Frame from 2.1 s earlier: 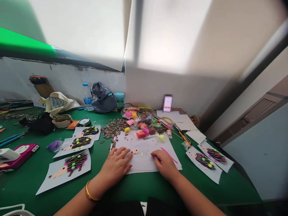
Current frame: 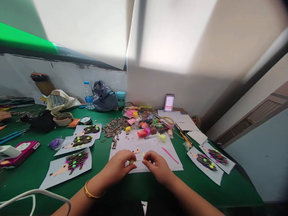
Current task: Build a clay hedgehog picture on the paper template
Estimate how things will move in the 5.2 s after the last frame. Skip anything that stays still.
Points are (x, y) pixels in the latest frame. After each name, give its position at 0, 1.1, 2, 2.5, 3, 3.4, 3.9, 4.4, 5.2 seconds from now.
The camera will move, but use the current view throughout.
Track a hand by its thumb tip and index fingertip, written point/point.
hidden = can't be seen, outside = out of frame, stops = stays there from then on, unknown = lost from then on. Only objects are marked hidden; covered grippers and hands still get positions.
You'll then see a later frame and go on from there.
yellow clay lump: (132, 162) hidden (119, 149) stops
small yellow clay piece: (143, 161) hidden hidden hidden (157, 159) (156, 159) (155, 159) (152, 155) (149, 154)
left hand: (135, 164)/(135, 163) (122, 152)/(125, 149) (153, 187)/(153, 167) stops
right hand: (144, 161)/(143, 161) (158, 154)/(155, 155) (163, 164)/(155, 158) (161, 164)/(155, 160) (162, 162)/(156, 158) (158, 164)/(152, 157) (157, 160)/(158, 158) (155, 155)/(153, 154) (152, 156)/(149, 154)

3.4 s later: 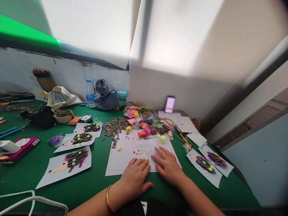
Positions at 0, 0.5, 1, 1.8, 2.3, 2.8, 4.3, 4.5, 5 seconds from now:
small yellow clay piece: (156, 160) (155, 160) (152, 155) (148, 154) stops
right hand: (158, 164)/(152, 157) (156, 161)/(158, 159) (154, 156)/(153, 155) (151, 156)/(149, 154) (154, 157)/(148, 155) (154, 158)/(148, 156) (154, 160)/(148, 157) (154, 161)/(148, 158) (155, 159)/(148, 152)

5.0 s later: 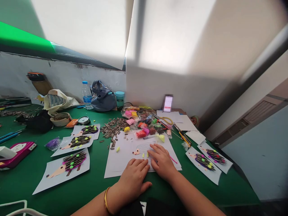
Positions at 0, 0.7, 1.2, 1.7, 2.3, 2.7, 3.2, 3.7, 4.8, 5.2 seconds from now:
bag of pale yellow clay: (161, 138) (161, 138) (161, 138) (161, 138) (161, 138) (161, 138) (161, 138) (162, 137) (148, 142) (150, 144)
left hand: (150, 186)/(151, 167) (149, 185)/(151, 168) (150, 185)/(151, 167) (149, 185)/(151, 166) (149, 185)/(151, 167) (148, 184)/(150, 166) (121, 151)/(124, 148) (121, 143)/(119, 146) (147, 138)/(144, 144) (147, 142)/(143, 147)
right hand: (154, 159)/(147, 152) (150, 161)/(143, 157) (153, 158)/(147, 155) (152, 159)/(146, 157) (152, 156)/(147, 154) (154, 156)/(149, 150) (156, 154)/(151, 147) (162, 146)/(159, 139) (145, 149)/(146, 135) (146, 147)/(145, 145)

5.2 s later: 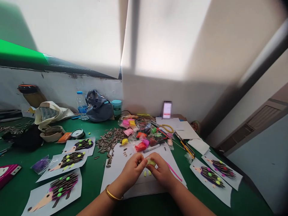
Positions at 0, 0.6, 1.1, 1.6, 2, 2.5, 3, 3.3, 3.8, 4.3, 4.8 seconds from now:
bag of pale yellow clay: (151, 162) (147, 163) (149, 164) (148, 162) (149, 164) (151, 169) (152, 165) (151, 167) (152, 157) (164, 148) (165, 149)
left hand: (147, 159)/(143, 165) (143, 162)/(140, 163) (145, 163)/(147, 163) (144, 163)/(144, 161) (147, 165)/(152, 163) (147, 165)/(152, 161) (147, 165)/(150, 163) (147, 165)/(149, 166) (146, 163)/(147, 159) (141, 158)/(143, 161) (139, 156)/(140, 159)
right hand: (147, 165)/(146, 162) (147, 165)/(143, 165) (145, 168)/(144, 162) (147, 165)/(145, 162) (149, 162)/(145, 162) (150, 164)/(143, 164) (150, 164)/(146, 165) (150, 165)/(148, 168) (154, 158)/(150, 157) (162, 142)/(160, 140) (166, 137)/(164, 131)

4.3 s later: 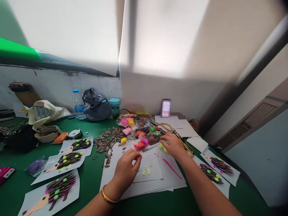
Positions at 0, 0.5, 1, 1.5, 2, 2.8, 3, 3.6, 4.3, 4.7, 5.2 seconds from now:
bag of magenta clay: hidden hidden (159, 138) (144, 154) (145, 159) (144, 161) (145, 161) (144, 156) stops
left hand: (140, 157)/(142, 160) (138, 155)/(140, 159) (140, 155)/(141, 153) (145, 157)/(143, 156) (144, 157)/(142, 157) (142, 156)/(143, 154) (143, 157)/(143, 156) (138, 151)/(138, 153) (138, 150)/(136, 156) (139, 159)/(138, 157) (141, 159)/(137, 158)
right hand: (161, 140)/(160, 139) (165, 135)/(163, 130) (165, 133)/(161, 133) (146, 158)/(141, 153) (143, 162)/(141, 163) (144, 161)/(144, 166) (144, 163)/(145, 166) (148, 156)/(144, 154) (145, 159)/(143, 149) stops

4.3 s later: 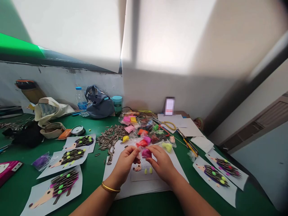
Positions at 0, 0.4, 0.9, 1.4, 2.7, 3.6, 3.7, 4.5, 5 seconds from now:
bag of magenta clay: (146, 154) (145, 156) (146, 155) (145, 157) (145, 158) (144, 158) (144, 157) (144, 159) (146, 155)
left hand: (140, 149)/(138, 155) (141, 158)/(140, 156) (143, 158)/(139, 157) (143, 152)/(139, 157) (142, 155)/(141, 156) (143, 152)/(142, 158) (142, 151)/(141, 156) (142, 151)/(143, 154) (144, 155)/(147, 150)
right hand: (147, 158)/(145, 148) (146, 160)/(144, 152) (148, 160)/(144, 150) (146, 161)/(143, 156) (145, 164)/(145, 162) (145, 161)/(146, 165) (144, 162)/(145, 164) (148, 162)/(149, 168) (148, 157)/(148, 164)

